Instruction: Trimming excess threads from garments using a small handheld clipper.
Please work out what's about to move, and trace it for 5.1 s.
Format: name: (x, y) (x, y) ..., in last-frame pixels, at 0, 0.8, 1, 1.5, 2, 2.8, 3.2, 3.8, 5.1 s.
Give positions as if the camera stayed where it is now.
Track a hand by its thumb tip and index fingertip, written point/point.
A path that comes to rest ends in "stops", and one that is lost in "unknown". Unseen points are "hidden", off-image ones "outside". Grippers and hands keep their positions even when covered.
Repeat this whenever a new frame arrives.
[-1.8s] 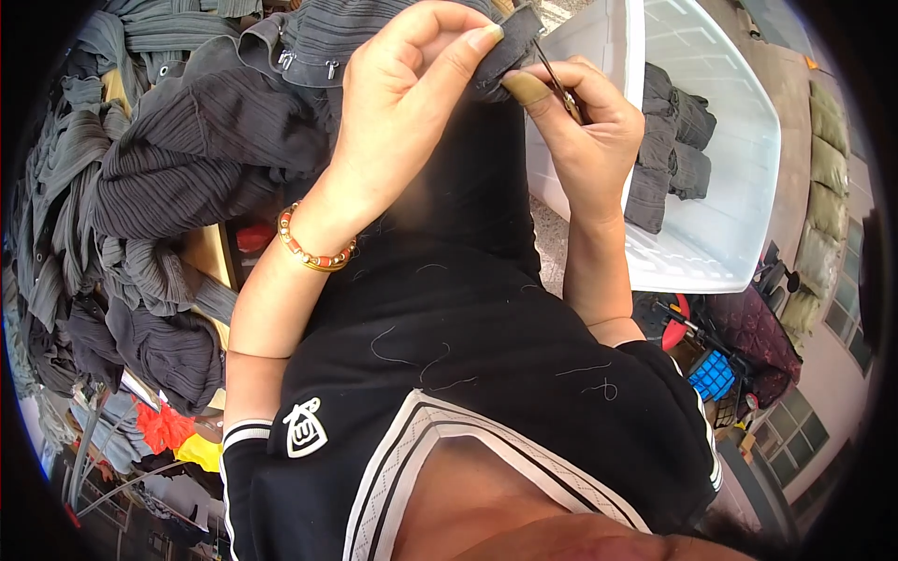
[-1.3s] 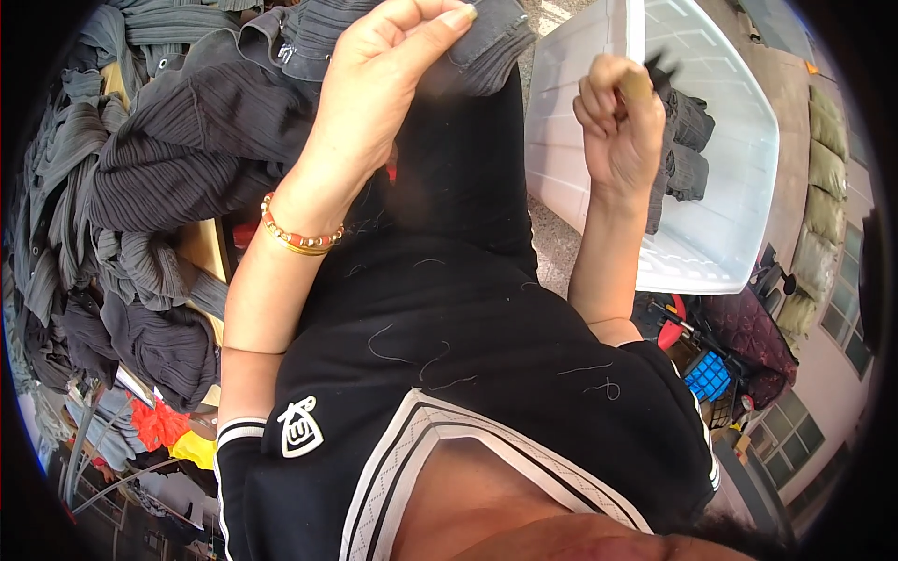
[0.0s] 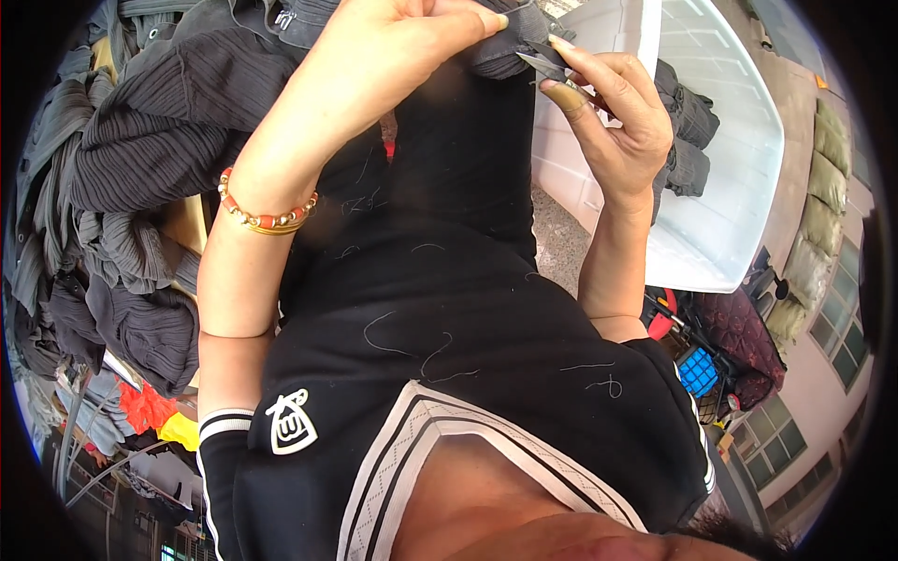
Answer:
dark gray ribbed garment: (502, 48) (505, 51) (504, 50) (503, 56) (514, 31) (484, 1) (475, 7) hidden (491, 11)
small thread snips: (558, 73) (565, 69) (564, 68) (560, 68) (609, 35) (551, 40) (537, 31) (538, 29) (567, 50)
left hand: (495, 17)/(508, 3) (504, 15)/(512, 9) (503, 14)/(515, 6) (499, 25)/(511, 16) outside outside outside unknown
right hand: (538, 90)/(557, 44) (550, 89)/(558, 47) (550, 87)/(558, 45) (555, 84)/(553, 45) (569, 35)/(563, 19) (516, 52)/(540, 5) (508, 47)/outside (515, 45)/(524, 1) (516, 40)/(533, 21)

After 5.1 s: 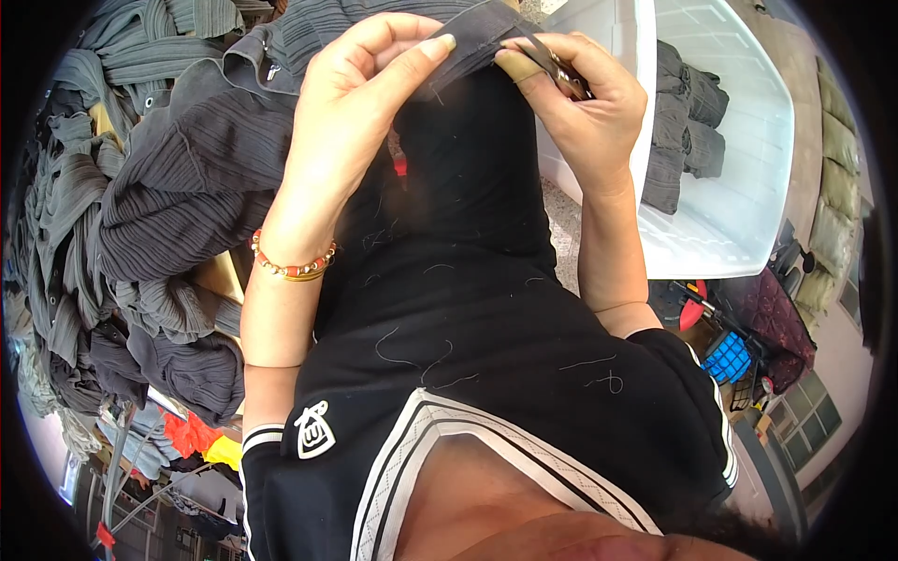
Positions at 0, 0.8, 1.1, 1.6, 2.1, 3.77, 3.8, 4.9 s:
dark gray ribbed garment: (474, 42) (466, 41) (462, 45) (461, 46) (452, 41) (485, 16) (487, 20) (456, 66)
small thread snips: (557, 70) (549, 55) (537, 58) (543, 53) (543, 56) (675, 23) (683, 25) (544, 108)
left hand: (440, 48)/(452, 32) (416, 40)/(429, 20) (428, 34)/(441, 20) (443, 26)/(463, 6) (415, 27)/(435, 12) (397, 53)/(406, 31) (392, 62)/(403, 42) (396, 72)/(415, 57)
right hand: (505, 67)/(518, 44) (525, 73)/(534, 28) (514, 83)/(519, 32) (518, 74)/(522, 28) (496, 70)/(506, 12) (626, 24)/(612, 3) (635, 20)/outside (504, 101)/(489, 79)

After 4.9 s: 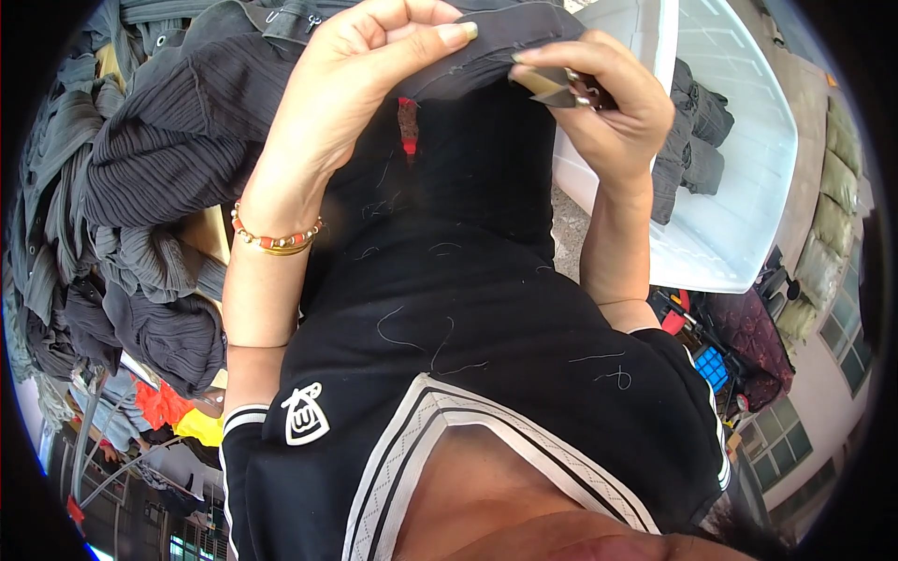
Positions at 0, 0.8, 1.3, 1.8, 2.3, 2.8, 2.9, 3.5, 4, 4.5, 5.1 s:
dark gray ribbed garment: (494, 39) (492, 43) (491, 45) (483, 56) (476, 43) (484, 40) (483, 40) (481, 53) (491, 45) (507, 16) (463, 15)
small thread snips: (575, 93) (569, 74) (561, 70) (557, 65) (554, 93) (547, 89) (547, 91) (547, 87) (583, 35) (636, 29) (550, 51)
left hand: (433, 34)/(452, 25) (433, 34)/(448, 22) (439, 33)/(451, 22) (451, 32)/(461, 22) (459, 8)/outside (452, 19)/(463, 4) (456, 25)/(468, 5) (471, 20)/(483, 4) outside (422, 41)/(431, 25) (394, 8)/outside
right hand: (535, 81)/(527, 56) (537, 87)/(562, 48) (534, 88)/(556, 49) (531, 81)/(550, 41) (524, 112)/(539, 64) (519, 107)/(535, 58) (522, 107)/(536, 60) (522, 104)/(537, 56) (546, 46)/outside (595, 27)/(594, 11) (508, 74)/(536, 13)

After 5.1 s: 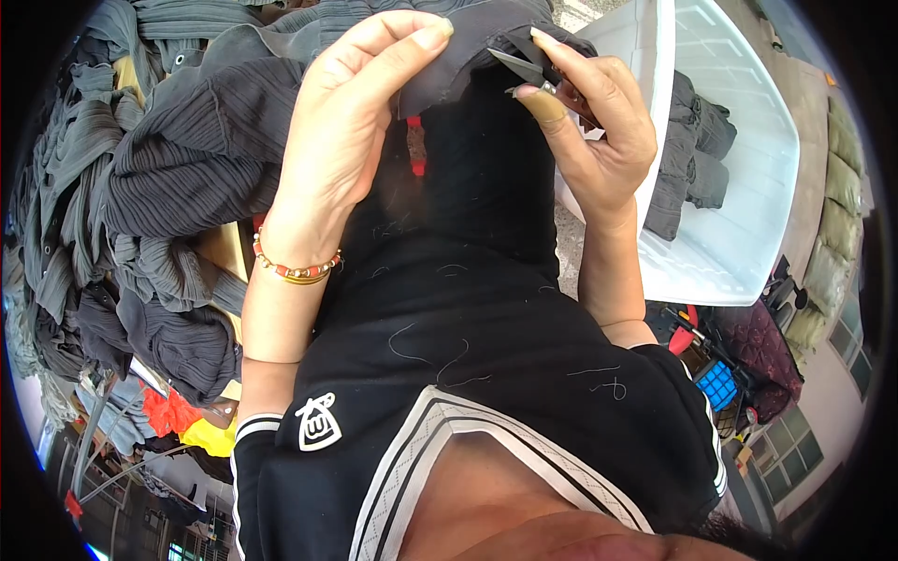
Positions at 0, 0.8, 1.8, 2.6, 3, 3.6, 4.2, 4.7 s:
dark gray ribbed garment: (466, 45) (501, 43) (446, 38) (428, 34) (431, 35) (434, 36) (480, 22) (511, 34)
small thread snips: (547, 77) (573, 49) (529, 54) (505, 77) (504, 77) (501, 72) (562, 15) (660, 7)
left hand: (402, 39)/(427, 25) (450, 30)/(464, 14) (389, 54)/(407, 26) (394, 15)/outside unknown
right hand: (509, 100)/(533, 41) (540, 47)/(542, 14) (498, 79)/(512, 26) (485, 102)/(491, 46) (489, 104)/(493, 46) (485, 96)/(489, 41) (516, 10)/outside (618, 2)/outside

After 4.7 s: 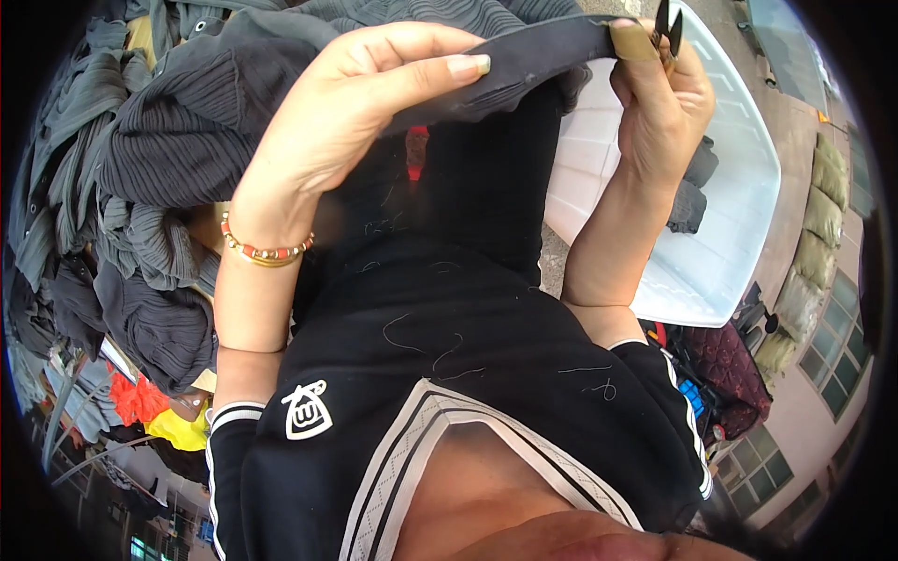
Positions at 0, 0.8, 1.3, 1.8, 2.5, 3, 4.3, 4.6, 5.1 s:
dark gray ribbed garment: (530, 53) (485, 60) (486, 62) (484, 66) (472, 66) (478, 70) (474, 55) stops
small thread snips: (666, 45) (558, 88) (559, 83) (559, 77) (535, 106) (551, 89) (580, 69) (558, 80) (556, 74)
left hand: (470, 70)/(492, 58) (430, 44)/(453, 28) (453, 47)/(480, 28) (438, 44)/(460, 28) (465, 31)/(476, 23) (473, 25)/(491, 25) (420, 40)/(443, 29) (434, 41)/(453, 33) (430, 40)/(453, 31)
right hand: (630, 36)/(624, 18) (519, 99)/(550, 63) (517, 94)/(550, 56) (529, 91)/(549, 60) (510, 127)/(529, 80) (524, 110)/(544, 76) (554, 84)/(579, 50) (529, 93)/(557, 61) (523, 87)/(555, 55)

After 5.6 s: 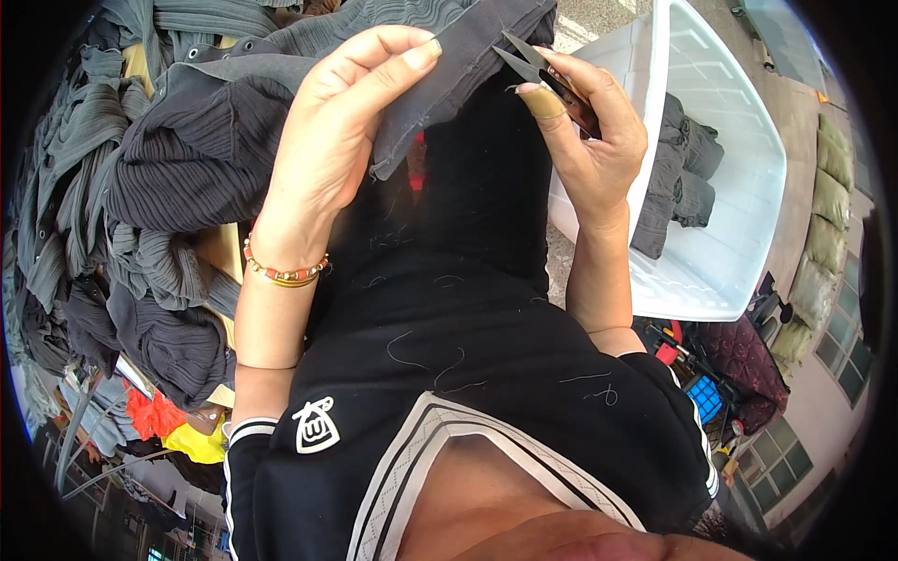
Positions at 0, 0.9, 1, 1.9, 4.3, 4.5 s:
dark gray ribbed garment: (460, 65) (458, 69) (457, 68) (448, 70) (423, 97) (439, 90)
small thread snips: (547, 77) (550, 60) (553, 71) (534, 93) (526, 96) (528, 97)
left hand: (418, 51)/(438, 40) (419, 56)/(440, 49) (418, 53)/(439, 46) (399, 54)/(420, 38) (407, 67)/(437, 53) (425, 43)/(449, 41)
right hand: (516, 92)/(543, 56) (528, 75)/(542, 48) (533, 85)/(548, 53) (506, 115)/(524, 68) (495, 121)/(515, 71) (497, 122)/(517, 71)

